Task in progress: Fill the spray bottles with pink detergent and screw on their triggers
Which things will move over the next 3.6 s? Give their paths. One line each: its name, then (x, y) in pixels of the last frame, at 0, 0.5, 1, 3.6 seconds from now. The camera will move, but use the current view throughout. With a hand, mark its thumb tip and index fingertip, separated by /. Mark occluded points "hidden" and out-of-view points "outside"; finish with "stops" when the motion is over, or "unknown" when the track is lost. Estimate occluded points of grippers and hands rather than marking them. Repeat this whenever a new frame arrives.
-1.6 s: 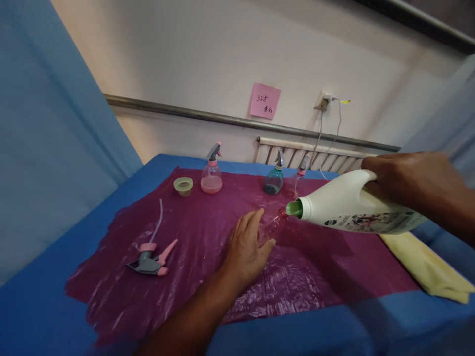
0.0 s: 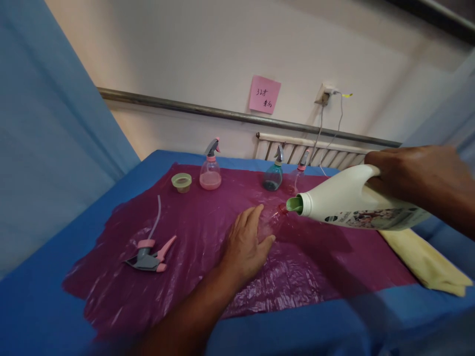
white detergent jug with green spout: (358, 201) (357, 201) (357, 200) (329, 235)
gray and pink spray trigger: (147, 258) (147, 258) (147, 258) (140, 280)
left hand: (268, 236)/(263, 207) (268, 236)/(264, 207) (268, 235)/(263, 207) (273, 245)/(256, 212)
right hand: (372, 175)/(377, 175) (372, 173)/(376, 174) (373, 173)/(377, 175) (148, 280)/(136, 276)

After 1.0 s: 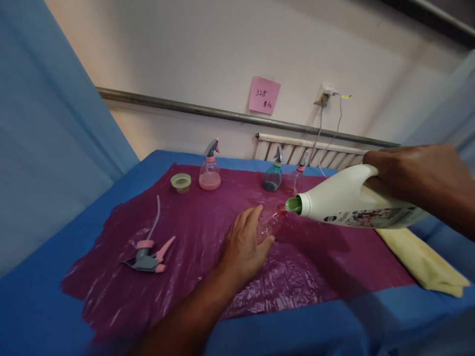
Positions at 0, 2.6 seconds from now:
white detergent jug with green spout: (356, 201) (328, 235)
gray and pink spray trigger: (145, 258) (139, 280)
left hand: (267, 236)/(263, 207) (272, 245)/(256, 213)
right hand: (372, 174)/(376, 175) (147, 281)/(135, 276)

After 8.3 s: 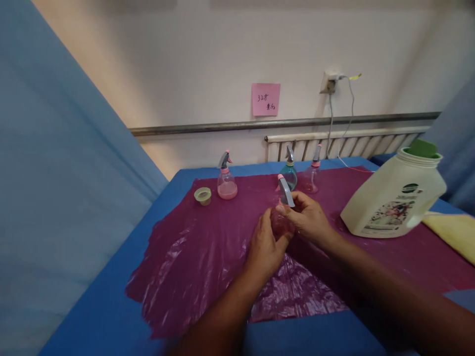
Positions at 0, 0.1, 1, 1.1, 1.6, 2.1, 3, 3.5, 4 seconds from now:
clear pink spray bottle: (281, 223) (283, 223) (255, 188) (256, 187) stops
gray and pink spray trigger: (286, 193) (286, 193) (255, 162) stops
teal spray bottle: (289, 176) (289, 176) (289, 176) (289, 176) (289, 176) (284, 180) (284, 227) stops
gray and green spray trigger: (289, 155) (289, 155) (289, 155) (289, 155) (289, 155) (287, 155) (288, 200) (292, 209) (294, 209)
right hand: (277, 207)/(282, 204) (279, 209)/(282, 205) (249, 173)/(253, 173) (250, 174)/(253, 171) (291, 168)/(300, 158) (283, 164)/(289, 166) (290, 214)/(288, 210) (287, 218)/(284, 205) (283, 219)/(286, 205)

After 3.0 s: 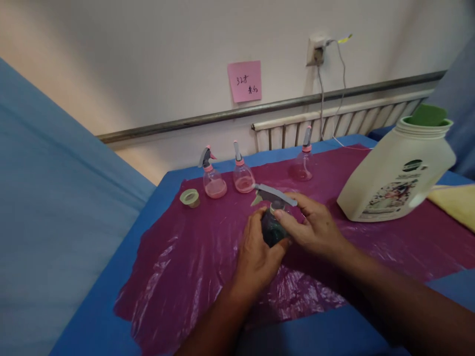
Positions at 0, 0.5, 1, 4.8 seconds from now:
gray and green spray trigger: (273, 198) (279, 208) (282, 207) (179, 281)
left hand: (287, 237)/(268, 209) (289, 238)/(273, 211) (288, 238)/(272, 209) (279, 231)/(260, 203)
right hand: (278, 213)/(275, 209) (276, 217)/(271, 204) (271, 220)/(273, 203) (408, 176)/(407, 172)

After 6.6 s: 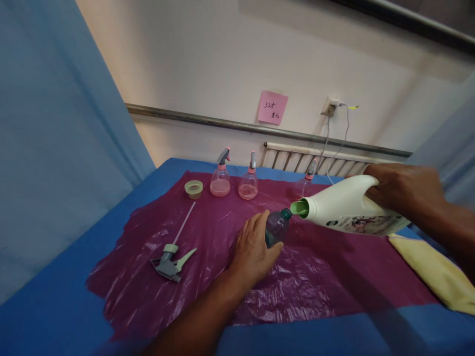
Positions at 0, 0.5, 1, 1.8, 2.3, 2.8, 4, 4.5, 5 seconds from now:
right hand: (366, 183)/(371, 183) (367, 181)/(370, 179) (368, 178)/(370, 176) (370, 177)/(371, 175) (371, 174)/(372, 174) (369, 175)/(374, 175) stops

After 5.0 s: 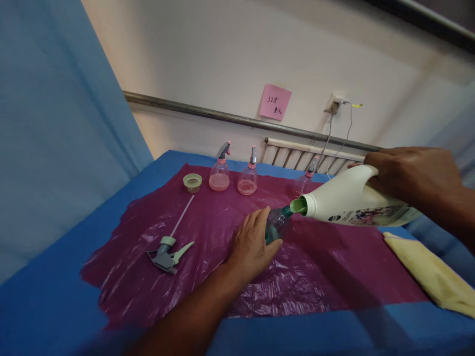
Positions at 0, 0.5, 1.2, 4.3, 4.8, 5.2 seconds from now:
white detergent jug with green spout: (354, 200) (354, 199) (355, 199) (349, 238) stops
gray and green spray trigger: (165, 256) (165, 256) (165, 256) (165, 256) (162, 269) (175, 205)
left hand: (276, 240)/(271, 209) (276, 240)/(270, 209) (276, 241)/(270, 209) (279, 243)/(267, 212) (281, 252)/(265, 213) unknown

